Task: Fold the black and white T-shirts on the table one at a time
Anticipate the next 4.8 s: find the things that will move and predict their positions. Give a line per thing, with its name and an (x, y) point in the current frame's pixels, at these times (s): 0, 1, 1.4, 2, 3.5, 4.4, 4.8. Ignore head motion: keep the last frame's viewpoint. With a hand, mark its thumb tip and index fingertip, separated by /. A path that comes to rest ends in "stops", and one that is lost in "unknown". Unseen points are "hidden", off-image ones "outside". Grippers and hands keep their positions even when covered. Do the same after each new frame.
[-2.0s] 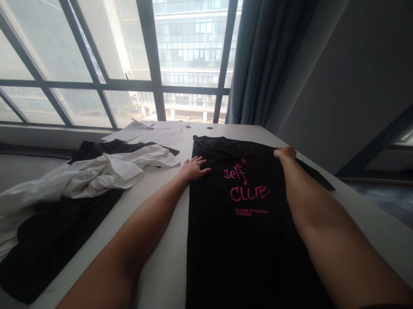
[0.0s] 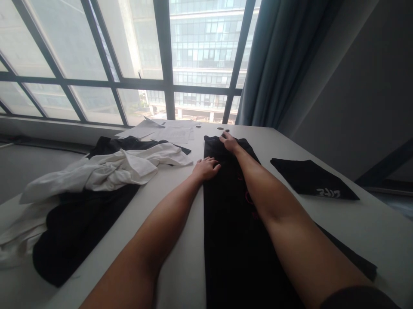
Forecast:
black T-shirt with pink lettering: (237, 206) (249, 215) (245, 219) (250, 224) (250, 223) (264, 239) (263, 236)
left hand: (221, 165)/(219, 163) (224, 192)/(224, 186) (226, 185)/(225, 182) (241, 203)/(244, 197) (264, 279)/(253, 252) (264, 289)/(259, 265) outside/(261, 285)
right hand: (220, 136)/(221, 132) (278, 220)/(277, 208) (226, 221)/(224, 204) (271, 247)/(266, 242) (288, 253)/(292, 253) outside (289, 299)/(267, 244)

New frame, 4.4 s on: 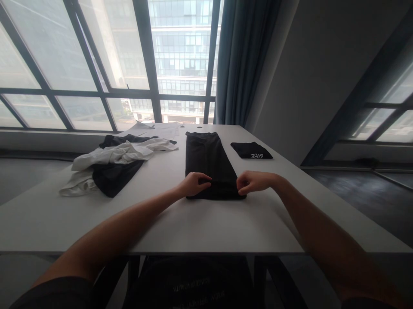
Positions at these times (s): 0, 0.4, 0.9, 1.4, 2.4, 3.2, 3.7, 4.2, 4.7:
black T-shirt with pink lettering: (210, 166) (210, 165) (208, 167) (208, 159) (210, 161) (212, 177) (211, 167) (208, 162) (207, 162)
left hand: (211, 184)/(211, 181) (206, 203)/(212, 188) (185, 196)/(197, 187) (191, 176)/(192, 178) (187, 177)/(194, 177) (188, 207)/(180, 204) (189, 152)/(187, 156) (190, 145)/(190, 147) (194, 169)/(195, 160)
right hand: (238, 196)/(242, 194) (220, 185)/(216, 173) (232, 204)/(219, 183) (228, 173)/(229, 172) (234, 174)/(236, 174) (246, 193)/(251, 193) (229, 152)/(229, 151) (221, 144)/(222, 143) (221, 164)/(218, 158)

